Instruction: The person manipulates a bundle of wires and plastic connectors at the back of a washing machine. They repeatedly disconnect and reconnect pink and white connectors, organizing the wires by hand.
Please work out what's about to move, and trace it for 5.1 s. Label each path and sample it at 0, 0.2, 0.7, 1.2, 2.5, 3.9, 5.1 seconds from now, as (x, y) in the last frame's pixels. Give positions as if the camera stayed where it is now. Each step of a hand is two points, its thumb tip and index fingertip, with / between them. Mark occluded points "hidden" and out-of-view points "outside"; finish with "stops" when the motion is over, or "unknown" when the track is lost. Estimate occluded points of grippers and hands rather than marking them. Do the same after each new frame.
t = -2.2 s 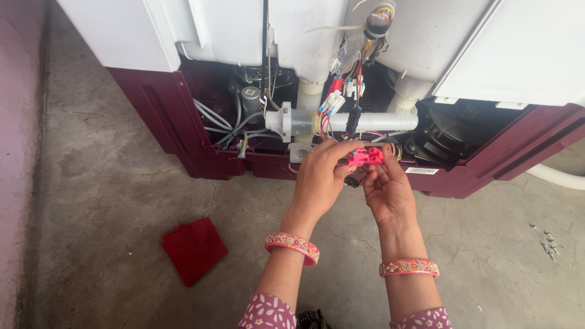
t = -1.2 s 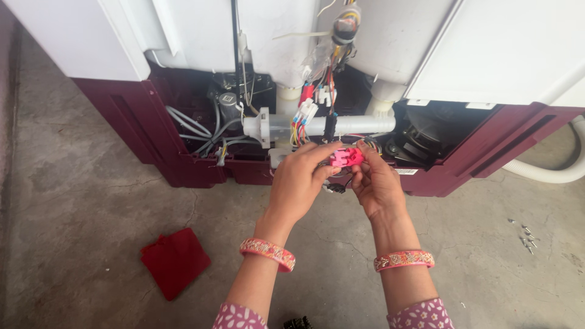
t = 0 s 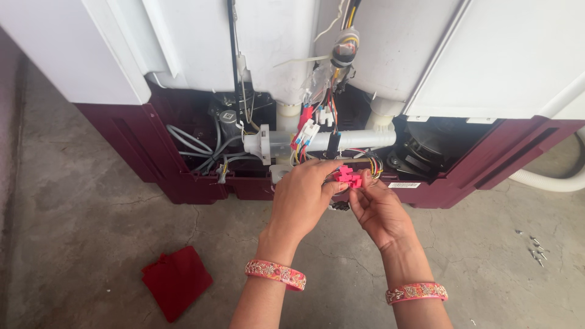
dark pink socket connector: (356, 181) (357, 178) (352, 175) (362, 168) (359, 179) (355, 173) (347, 176)
left hand: (344, 184)/(340, 162) (340, 184)/(337, 162) (334, 190)/(338, 164) (342, 186)/(340, 160) (328, 189)/(348, 170) (341, 184)/(336, 159) (332, 184)/(331, 160)
right hand: (368, 173)/(361, 173) (370, 170)/(364, 172) (366, 170)/(360, 169) (377, 165)/(372, 162) (359, 159)/(365, 170) (370, 168)/(361, 165) (360, 174)/(354, 169)

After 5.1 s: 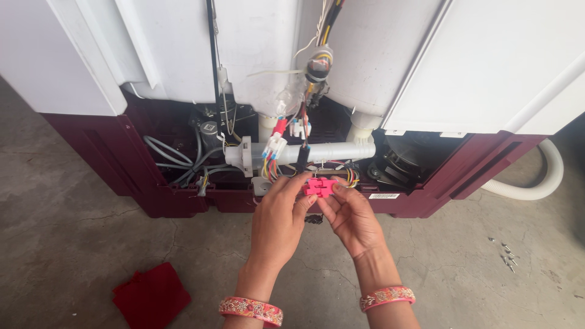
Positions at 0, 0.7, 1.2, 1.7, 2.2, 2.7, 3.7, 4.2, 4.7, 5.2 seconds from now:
light pink plug connector: (313, 187) (309, 184) (307, 189) (309, 186) (311, 186) (315, 169) (317, 176) (312, 179) stops
dark pink socket connector: (326, 187) (325, 183) (322, 184) (324, 181) (328, 178) (334, 161) (332, 173) (324, 175) stops
multicolored wire bundle with connectors: (283, 143) (277, 141) (277, 134) (278, 138) (280, 138) (280, 127) (279, 123) (279, 118) (279, 131) (278, 133)
left hand: (311, 196)/(309, 173) (309, 193)/(305, 170) (297, 199)/(306, 174) (300, 197)/(307, 169) (312, 195)/(311, 167) (310, 160)/(310, 159) (316, 181)/(314, 171) (311, 183)/(311, 177) (305, 166)/(302, 163) (306, 166)/(302, 165)
right hand: (339, 185)/(333, 180) (336, 182)/(331, 174) (336, 176)/(328, 177) (332, 168)/(328, 181) (341, 176)/(338, 171) (353, 166)/(346, 163) (341, 157)/(340, 170) (331, 160)/(330, 176) (339, 168)/(335, 169) (338, 167)/(331, 166)

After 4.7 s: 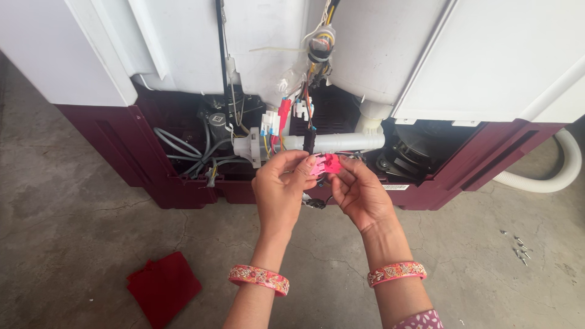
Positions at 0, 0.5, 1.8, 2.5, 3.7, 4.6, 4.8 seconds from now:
light pink plug connector: (318, 164) (317, 167) (322, 169) (330, 172) (323, 166) (307, 171) (307, 172)
dark pink socket connector: (332, 164) (330, 165) (334, 168) (339, 171) (335, 161) (320, 171) (322, 172)
left hand: (311, 156)/(308, 154) (313, 156)/(308, 156) (321, 177)/(318, 157) (329, 179)/(327, 161) (325, 174)/(317, 158) (307, 182)/(306, 155) (306, 183)/(306, 155)
right hand: (346, 159)/(342, 160) (345, 157)/(338, 157) (349, 155)/(342, 169) (347, 157)/(343, 170) (341, 163)/(338, 175) (317, 185)/(326, 160) (320, 184)/(326, 161)

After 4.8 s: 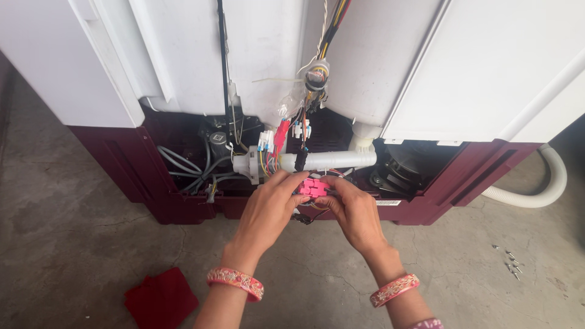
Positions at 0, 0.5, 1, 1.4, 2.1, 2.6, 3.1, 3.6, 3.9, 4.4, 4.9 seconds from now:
light pink plug connector: (306, 187) (309, 190) (314, 182) (325, 180) (322, 178) (321, 180) (322, 184) (313, 182) stops
dark pink socket connector: (320, 187) (321, 191) (331, 185) (337, 179) (334, 177) (333, 179) (333, 180) (326, 184) stops
left hand: (305, 197)/(306, 171) (307, 199)/(305, 182) (304, 189)/(310, 166) (319, 186)/(322, 168) (319, 186)/(319, 166) (317, 186)/(318, 168) (321, 193)/(320, 170) (315, 189)/(310, 167) stops
right hand: (318, 199)/(324, 177) (322, 202)/(321, 181) (329, 198)/(339, 173) (336, 187)/(345, 176) (332, 183)/(341, 178) (335, 185)/(342, 179) (337, 187)/(343, 183) (327, 194)/(332, 187) (332, 190)/(333, 182) stops

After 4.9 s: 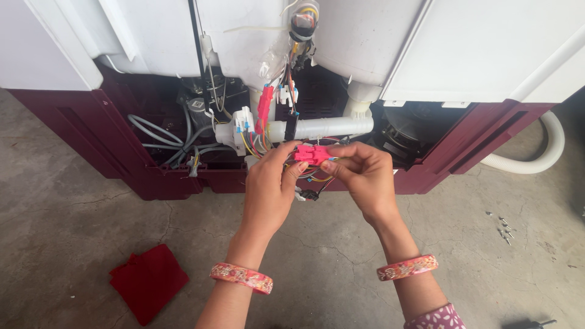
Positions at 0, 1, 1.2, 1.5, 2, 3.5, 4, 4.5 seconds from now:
light pink plug connector: (303, 154) (309, 161) (305, 161) (309, 162) (312, 166) (308, 160) (304, 160) (300, 159)
dark pink socket connector: (320, 155) (326, 162) (328, 162) (326, 168) (328, 169) (322, 162) (319, 161) (315, 161)
multicolored wire bundle with connectors: (265, 112) (270, 116) (270, 106) (270, 101) (273, 107) (270, 113) stops
left hand: (305, 160)/(300, 142) (307, 174)/(305, 147) (300, 172)/(305, 144) (298, 170)/(310, 145) (303, 175)/(313, 147) (305, 169)/(302, 146) (302, 170)/(299, 146) (296, 167)/(298, 146)
right hand: (328, 162)/(328, 153) (336, 170)/(336, 163) (339, 169)/(336, 163) (339, 170)/(326, 163) (347, 154)/(320, 160) (341, 151)/(319, 169) (320, 164)/(308, 161) (316, 166)/(304, 160)

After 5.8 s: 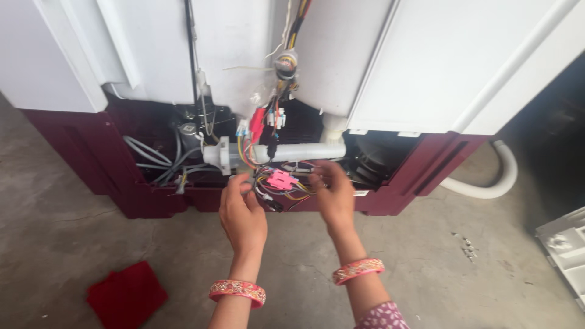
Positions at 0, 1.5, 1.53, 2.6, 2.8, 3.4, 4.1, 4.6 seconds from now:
light pink plug connector: (276, 179) (277, 189) (277, 189) (291, 173) (301, 169) (293, 194) (280, 189) (285, 198)
dark pink socket connector: (288, 183) (288, 194) (288, 194) (302, 173) (311, 167) (304, 195) (290, 192) (297, 200)
multicolored wire bundle with connectors: (259, 130) (261, 131) (261, 131) (252, 135) (257, 138) (257, 139) (262, 131) (266, 141)
left hand: (250, 196)/(246, 177) (268, 183)/(260, 173) (268, 183)/(260, 173) (257, 173)/(259, 168) (267, 176)/(269, 172) (254, 178)/(257, 171) (254, 165)/(237, 156) (239, 165)/(247, 160)
right hand: (314, 174)/(318, 162) (326, 188)/(340, 170) (327, 188)/(342, 170) (305, 179)/(310, 172) (321, 169)/(317, 167) (309, 185)/(312, 178) (295, 135)/(304, 116) (305, 121)/(291, 111)

